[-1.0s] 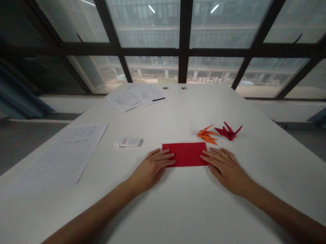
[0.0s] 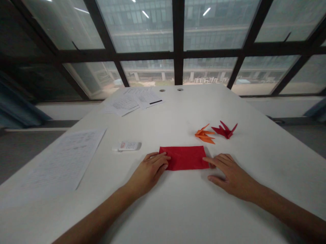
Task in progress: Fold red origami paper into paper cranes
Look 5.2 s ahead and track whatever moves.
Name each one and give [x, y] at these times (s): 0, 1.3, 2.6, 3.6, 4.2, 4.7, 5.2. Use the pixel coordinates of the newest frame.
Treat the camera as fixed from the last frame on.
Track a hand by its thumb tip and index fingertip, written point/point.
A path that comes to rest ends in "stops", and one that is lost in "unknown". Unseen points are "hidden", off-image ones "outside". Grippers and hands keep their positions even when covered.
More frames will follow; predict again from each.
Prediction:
red origami paper sheet: [184, 158] [179, 159] [173, 163] [175, 167] [176, 166] stops
left hand: [166, 165]/[170, 163] [168, 177]/[179, 165] [172, 188]/[178, 160] [167, 178]/[177, 163] [168, 180]/[176, 159] [163, 177]/[167, 153] [165, 178]/[168, 175]
right hand: [210, 175]/[203, 161] [192, 162]/[198, 144] [188, 186]/[178, 182] [192, 189]/[177, 171] [188, 186]/[185, 166] [186, 183]/[187, 166] [183, 182]/[182, 175]

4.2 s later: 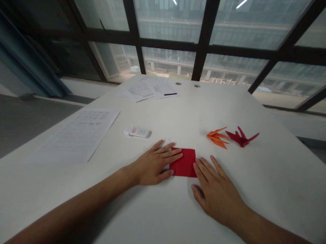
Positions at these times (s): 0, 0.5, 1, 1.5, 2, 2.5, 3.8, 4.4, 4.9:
left hand: [172, 174]/[183, 155] [168, 169]/[175, 147] [171, 172]/[174, 169] [172, 172]/[173, 164] [180, 191]/[185, 173] [175, 179]/[181, 163] [180, 188]/[186, 167] [180, 190]/[187, 172] [182, 203]/[192, 182]
right hand: [191, 185]/[192, 164] [191, 181]/[194, 165] [188, 180]/[188, 173] [191, 175]/[188, 168] [200, 169]/[194, 171] [212, 168]/[202, 159] [192, 191]/[187, 171] stops

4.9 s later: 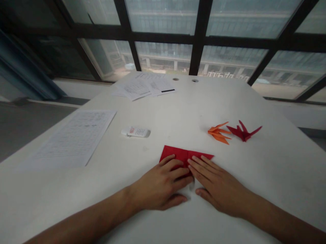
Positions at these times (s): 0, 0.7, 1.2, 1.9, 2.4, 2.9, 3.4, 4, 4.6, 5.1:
red origami paper sheet: [185, 160] [186, 160] [185, 160] [191, 158] [188, 154] [187, 160] [185, 158] [185, 157] [183, 154] [183, 154]
left hand: [186, 202]/[195, 180] [186, 192]/[192, 180] [184, 184]/[191, 169] [178, 158]/[176, 145] [190, 189]/[184, 160] [183, 177]/[184, 163] [179, 174]/[179, 165] [178, 167]/[179, 166] [179, 170]/[183, 167] [179, 169]/[181, 167]
right hand: [196, 190]/[188, 169] [227, 152]/[219, 145] [211, 157]/[202, 155] [204, 199]/[194, 191] [192, 189]/[189, 167] [201, 191]/[190, 171] [205, 170]/[195, 165] [198, 185]/[189, 180] [192, 192]/[181, 171] [217, 158]/[211, 151]

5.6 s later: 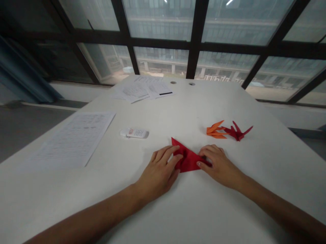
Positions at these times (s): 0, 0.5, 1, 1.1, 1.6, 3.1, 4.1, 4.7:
red origami paper sheet: [187, 158] [188, 151] [185, 163] [186, 163] [191, 130] [196, 132] [197, 133] [195, 134]
left hand: [176, 169]/[182, 157] [175, 163]/[174, 145] [187, 173]/[187, 168] [187, 175]/[187, 166] [188, 136]/[180, 122] [193, 132]/[191, 129] [196, 131]/[192, 125] [182, 132]/[186, 122]
right hand: [200, 162]/[200, 160] [202, 164]/[202, 167] [197, 172]/[196, 149] [195, 173]/[190, 154] [196, 139]/[188, 133] [198, 135]/[191, 129] [199, 131]/[195, 131] [205, 131]/[202, 129]

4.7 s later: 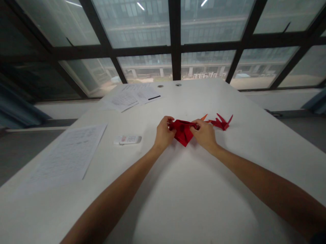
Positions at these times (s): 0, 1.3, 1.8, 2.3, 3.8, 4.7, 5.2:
left hand: [172, 131]/[174, 121] [182, 123]/[181, 123] [182, 123]/[181, 124] [183, 123]/[182, 123] [170, 129]/[171, 121] [174, 126]/[175, 124] [179, 140]/[186, 132]
right hand: [192, 127]/[190, 126] [186, 129]/[182, 127] [186, 128]/[183, 127] [182, 132]/[184, 125] [194, 127]/[191, 125] [191, 124]/[192, 124] [188, 137]/[181, 132]

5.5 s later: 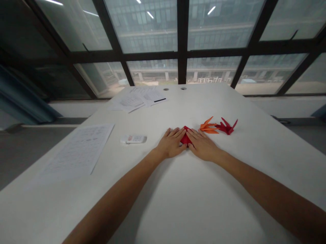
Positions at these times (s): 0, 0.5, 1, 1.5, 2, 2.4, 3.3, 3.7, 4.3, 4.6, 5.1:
red origami paper sheet: [186, 136] [185, 136] [187, 139] [187, 139] [185, 141] [186, 142] [188, 144] stops
left hand: [187, 146]/[187, 131] [181, 143]/[180, 129] [182, 145]/[183, 129] [174, 137]/[177, 129] [177, 148]/[183, 142] [179, 151]/[187, 143] [185, 155]/[190, 147] [185, 152]/[189, 142] [184, 152]/[189, 141] [175, 147]/[186, 137] [178, 142]/[185, 140]
right hand: [189, 144]/[185, 132] [191, 147]/[189, 134] [200, 143]/[192, 131] [204, 140]/[193, 135] [202, 140]/[193, 139] [198, 139]/[193, 140] [193, 147]/[188, 147] [190, 154]/[188, 152] [190, 156]/[189, 150] [193, 155]/[187, 146] [194, 155]/[186, 146]

